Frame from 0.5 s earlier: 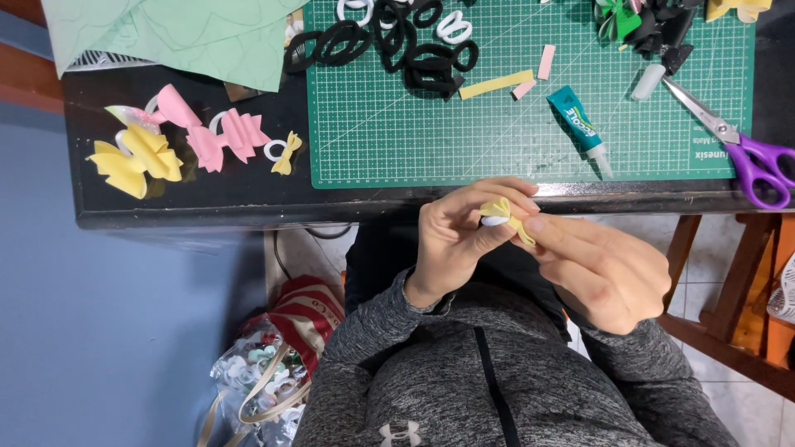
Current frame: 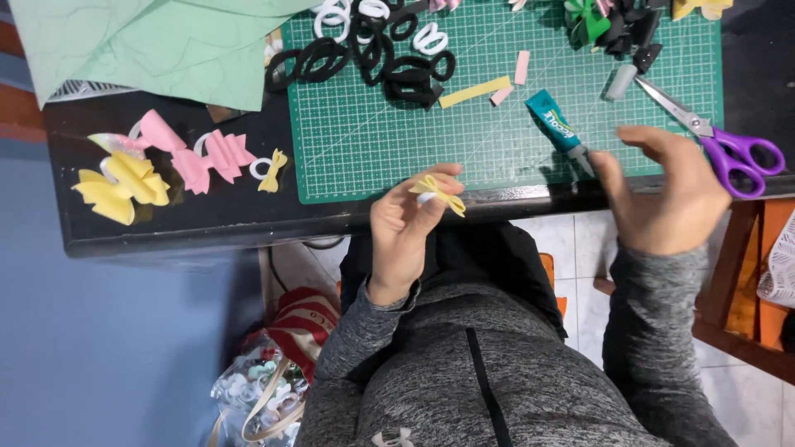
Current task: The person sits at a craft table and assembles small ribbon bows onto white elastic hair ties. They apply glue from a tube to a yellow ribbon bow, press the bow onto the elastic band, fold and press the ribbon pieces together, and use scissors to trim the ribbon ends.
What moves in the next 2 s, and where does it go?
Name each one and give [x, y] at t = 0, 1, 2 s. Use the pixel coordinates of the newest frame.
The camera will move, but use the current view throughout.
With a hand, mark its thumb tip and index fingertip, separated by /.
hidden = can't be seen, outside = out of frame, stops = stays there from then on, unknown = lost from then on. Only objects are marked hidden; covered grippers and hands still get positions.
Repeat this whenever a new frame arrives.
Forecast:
small yellow bow with white hair tie: [435, 195] [424, 179] [426, 176]
left hand: [441, 202]/[454, 192] [426, 187]/[439, 174] [427, 183]/[440, 172]
right hand: [596, 153]/[626, 139] [638, 84]/[606, 78] [566, 198]/[581, 197]

